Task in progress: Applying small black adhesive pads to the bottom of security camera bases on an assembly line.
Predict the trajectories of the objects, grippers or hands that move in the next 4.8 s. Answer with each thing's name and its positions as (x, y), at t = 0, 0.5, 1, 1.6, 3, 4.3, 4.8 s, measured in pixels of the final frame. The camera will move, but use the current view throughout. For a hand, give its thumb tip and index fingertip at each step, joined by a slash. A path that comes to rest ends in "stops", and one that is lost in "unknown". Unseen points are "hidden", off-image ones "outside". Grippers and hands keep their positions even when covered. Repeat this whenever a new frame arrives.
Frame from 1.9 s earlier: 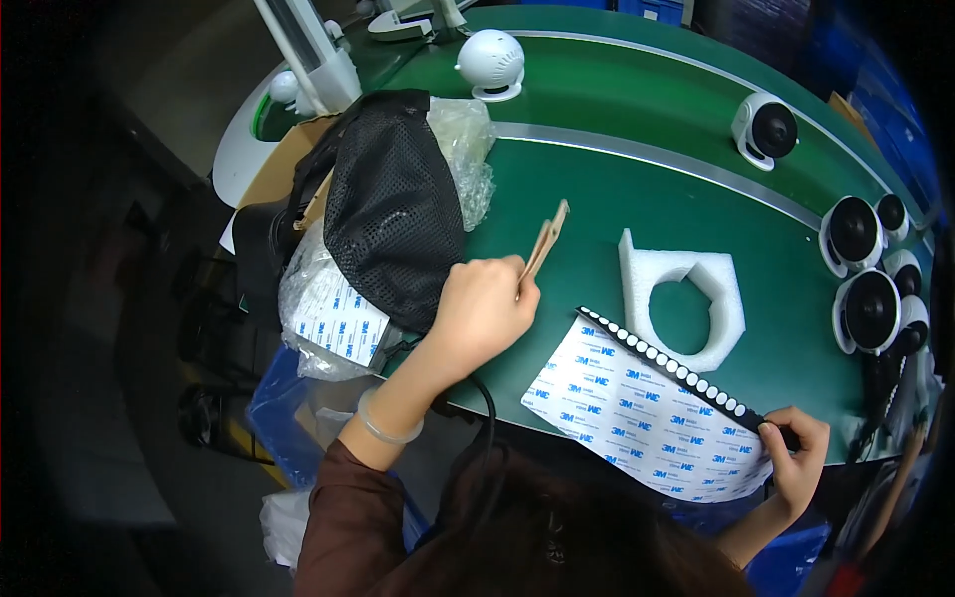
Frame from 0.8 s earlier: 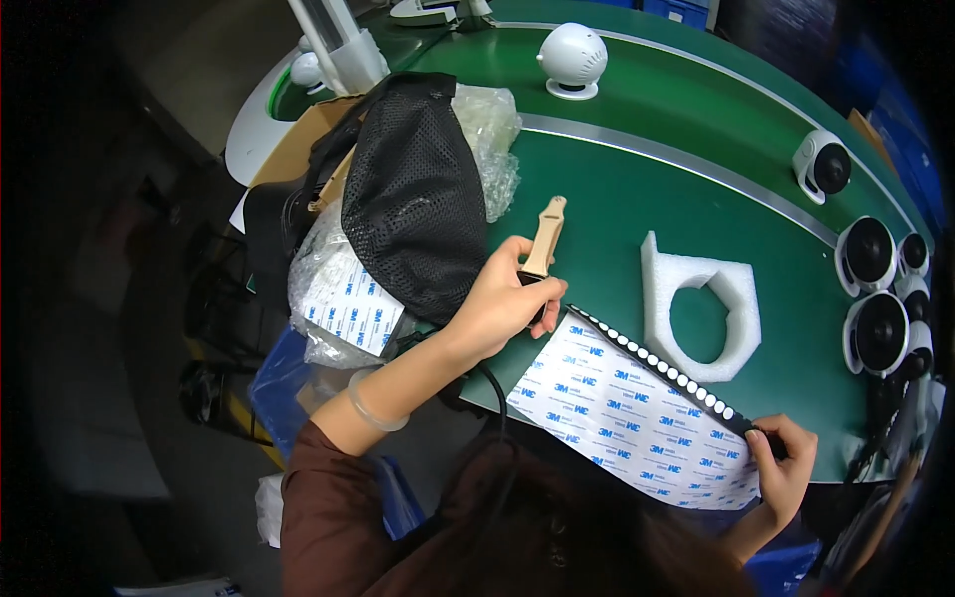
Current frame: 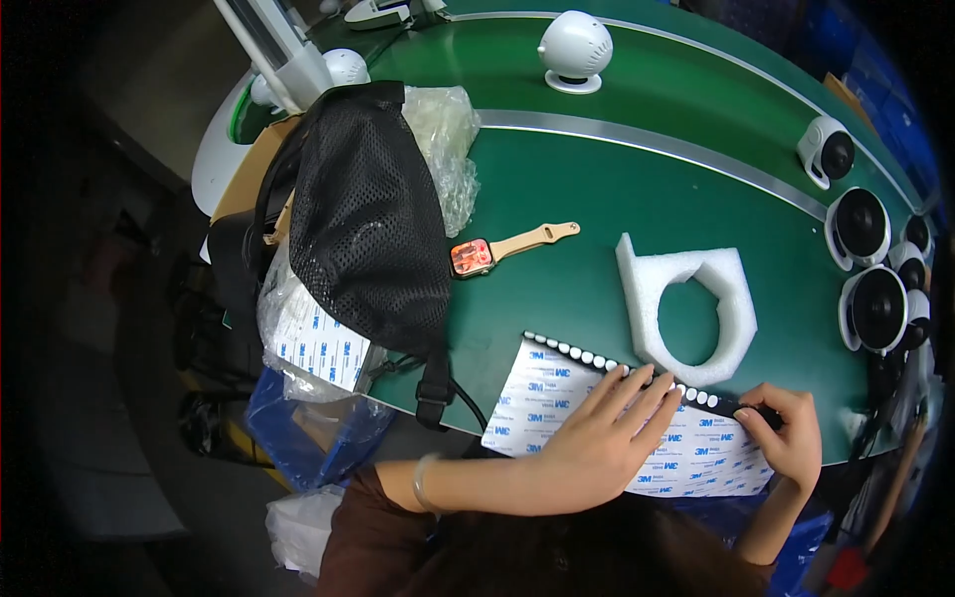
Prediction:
3M sheet of black adhesive pads: (657, 433) (636, 445) (522, 393) (644, 450) (665, 486) (667, 492) (660, 508)
white security camera: (576, 49) (576, 49) (634, 61) (767, 266) (725, 305) stops
left hand: (646, 444)/(668, 394) (619, 448)/(635, 426) (617, 441)/(630, 426) (612, 432)/(633, 414) (662, 440)/(668, 442) (647, 459)/(678, 448) (643, 473)/(672, 462)
right hand: (741, 414)/(747, 410) (739, 427)/(737, 405) (615, 97)/(625, 29) (779, 260)/(757, 193) (706, 457)/(719, 443) (690, 478)/(715, 457) (690, 493)/(711, 476)

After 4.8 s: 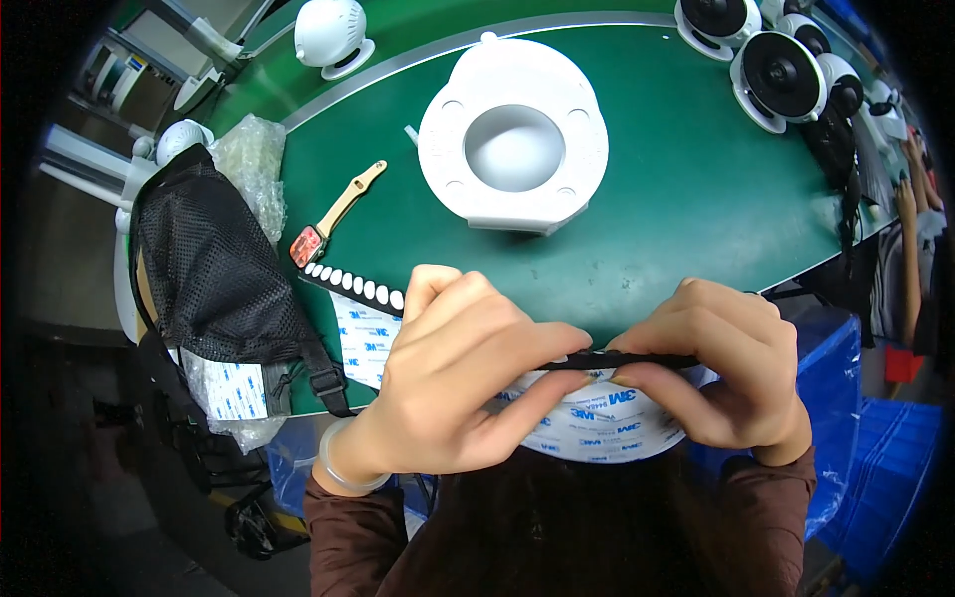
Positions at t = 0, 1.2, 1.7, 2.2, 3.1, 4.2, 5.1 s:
3M sheet of black adhesive pads: (585, 410) (560, 387) (559, 390) (549, 370) (546, 329) (545, 334) (548, 356)
white security camera: (513, 134) (513, 134) (513, 134) (513, 134) (543, 128) (553, 128) (536, 143)
left hand: (549, 374)/(565, 347) (519, 323)/(528, 322) (518, 322)/(521, 324) (509, 297)/(509, 302) (525, 267)/(534, 255) (527, 266)/(534, 262) (513, 327)/(525, 300)
right hand: (622, 375)/(632, 342) (602, 333)/(594, 310) (595, 320)/(587, 302) (582, 297)/(576, 284) (549, 210)/(545, 196) (536, 215)/(551, 188) (609, 323)/(594, 298)

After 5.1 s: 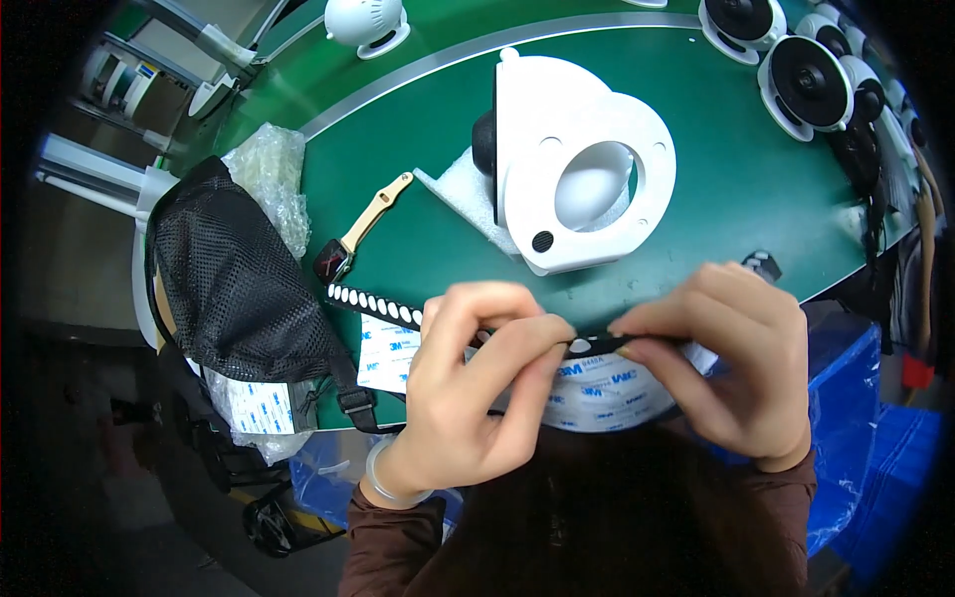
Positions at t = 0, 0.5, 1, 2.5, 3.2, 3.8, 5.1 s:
3M sheet of black adhesive pads: (585, 385) (597, 408) (603, 406) (595, 390) (578, 357) (570, 353) (580, 399)
small round black pad: hidden hidden hidden hidden (645, 234) (625, 236) (634, 225)
left hand: (550, 354)/(564, 328) (567, 362)/(582, 355) (566, 356)/(575, 355) (552, 331)/(559, 337) (534, 308)/(537, 297) (528, 304)/(532, 295) (538, 351)/(557, 332)
right hand: (646, 351)/(633, 327) (640, 360)/(646, 345) (637, 362)/(644, 347) (609, 340)/(618, 324) (664, 229)/(662, 219) (645, 233)/(650, 226) (614, 343)/(618, 325)

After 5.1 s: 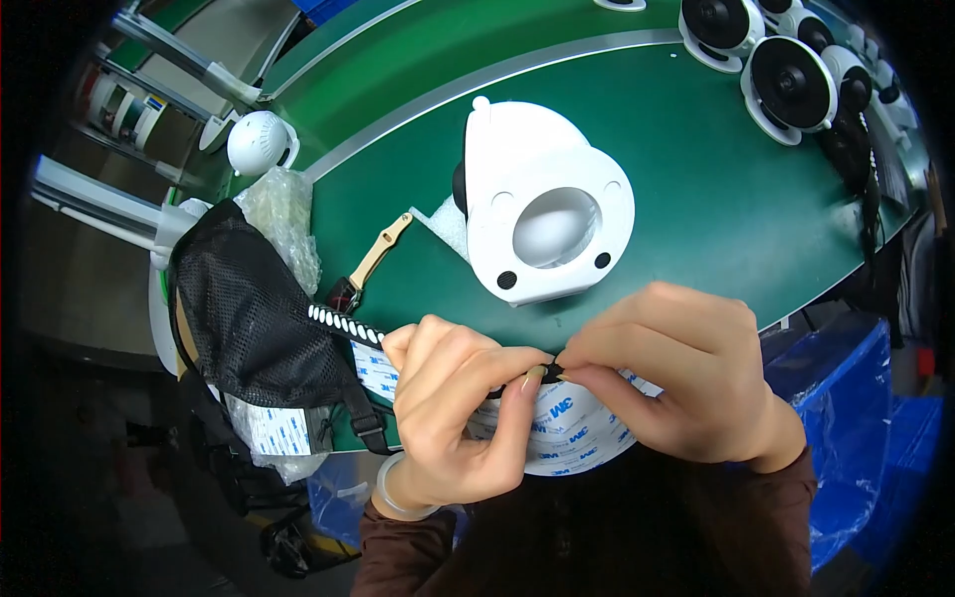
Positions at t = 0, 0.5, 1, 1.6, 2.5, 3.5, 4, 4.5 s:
3M sheet of black adhesive pads: (560, 421) (551, 417) (550, 417) (547, 419) (549, 367) (551, 375) (565, 404) (561, 395)
white security camera: (261, 143) (261, 143) (261, 143) (261, 143) (261, 143) (261, 143) (437, 36) (614, 27)
left hand: (523, 378)/(536, 361) (515, 362)/(523, 351) (511, 362)/(518, 352) (504, 362)/(511, 352) (514, 323)/(512, 314) (512, 334)/(512, 327) (541, 370)/(538, 367) (538, 366)/(536, 369)
right hand: (590, 369)/(589, 353) (578, 359)/(581, 348) (573, 361)/(568, 345) (569, 359)/(560, 344) (554, 211)/(555, 199) (607, 69)/(590, 28) (400, 43)/outside (602, 9)/(644, 2)

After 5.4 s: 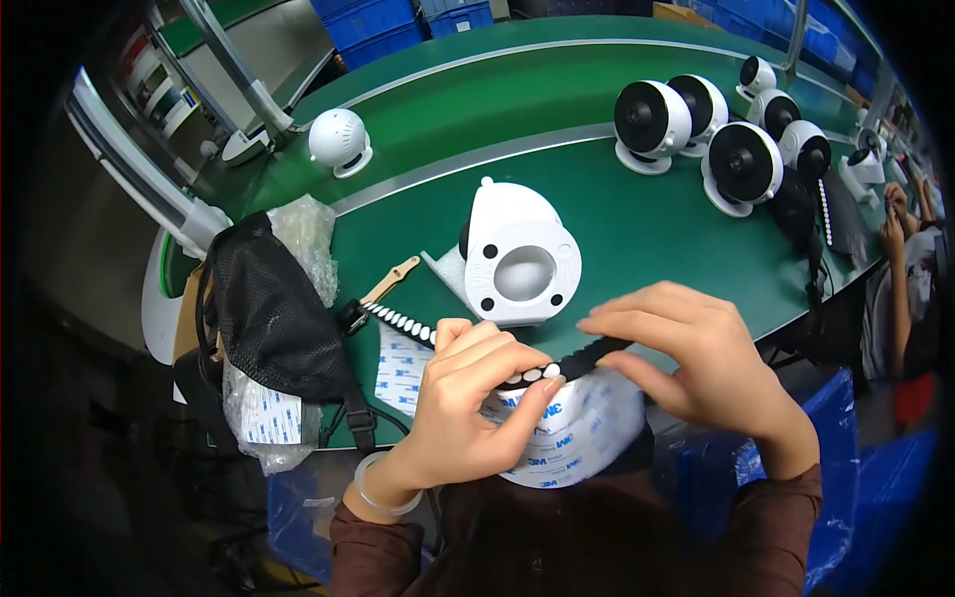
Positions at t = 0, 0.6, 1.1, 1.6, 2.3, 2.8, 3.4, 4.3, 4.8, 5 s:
3M sheet of black adhesive pads: (560, 425) (558, 423) (550, 425) (523, 361) (518, 354) (517, 357) (505, 409) (402, 384) (394, 382) (403, 369)
white security camera: (518, 254) (518, 254) (518, 254) (518, 254) (518, 254) (518, 254) (454, 174) (508, 95) stops
white security camera: hidden hidden (284, 178) (284, 178) (284, 178) (284, 178) (284, 178) (284, 178) (298, 140) (323, 148)
small round black pad: (486, 304) (486, 304) (486, 304) (486, 304) (486, 304) (486, 304) (393, 169) hidden hidden hidden
small round black pad: (557, 300) (557, 300) (557, 300) hidden hidden hidden (456, 225) hidden hidden hidden
small round black pad: hidden hidden hidden (585, 258) (577, 258) (577, 260) (496, 182) hidden hidden hidden
left hand: (546, 387)/(542, 375) (547, 387)/(557, 364) (538, 391)/(552, 369) (496, 353)/(495, 340) (490, 340)/(487, 328) (490, 340)/(487, 328) (478, 419)/(483, 400) (487, 426)/(496, 400) (487, 418)/(493, 395) (487, 407)/(489, 393)
right hand: (612, 363)/(605, 345) (595, 374)/(598, 356) (587, 380)/(587, 364) (599, 259)/(601, 251) (589, 252)/(590, 250) (588, 255)/(597, 252) (430, 163)/(433, 139) (434, 158)/(437, 159) (324, 167)/(334, 106) (360, 145)/(412, 116)

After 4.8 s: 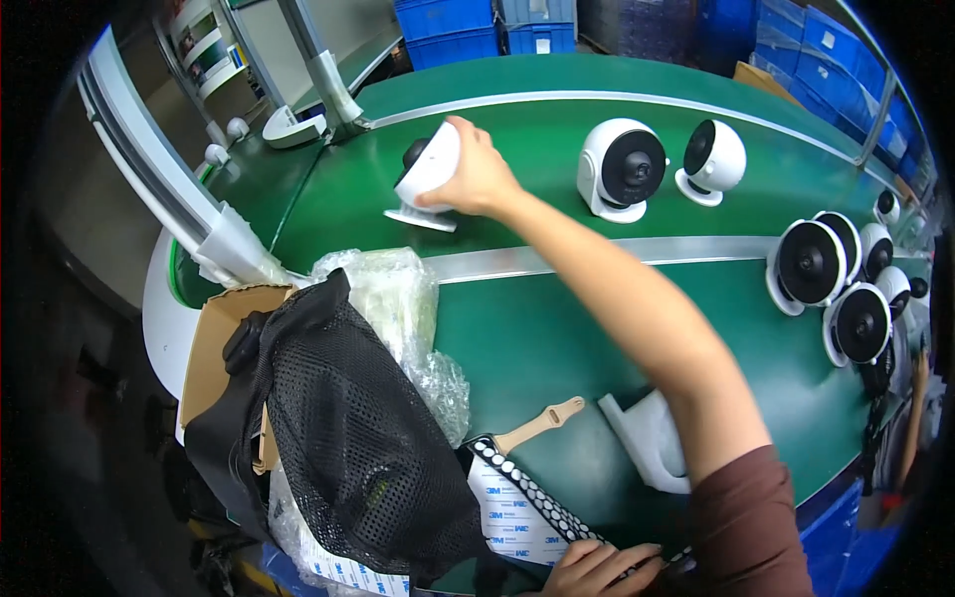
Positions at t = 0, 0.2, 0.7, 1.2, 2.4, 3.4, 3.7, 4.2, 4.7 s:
3M sheet of black adhesive pads: (530, 530) (544, 519) (662, 548) (668, 544) (678, 576) (671, 577) (668, 575) (669, 551) (569, 539)
white security camera: (428, 176) (549, 256) (716, 458) (730, 476) (708, 452) (708, 452) (708, 452) (717, 447) (717, 446)
left hand: (641, 574)/(658, 560) (638, 562)/(650, 555) (649, 537)/(654, 534) (654, 526)/(657, 519) (664, 553)/(676, 547) (657, 557)/(675, 551) (655, 557)/(666, 551) (662, 527)/(671, 522) (665, 528)/(675, 523)
right hand: (423, 203)/(448, 120) (540, 223)/(573, 176) (702, 382)/(697, 330) (750, 430)/(744, 432) (705, 546)/(718, 541) (699, 549)/(709, 546) (695, 548)/(707, 546) (709, 503)/(716, 500) (706, 500)/(711, 498)

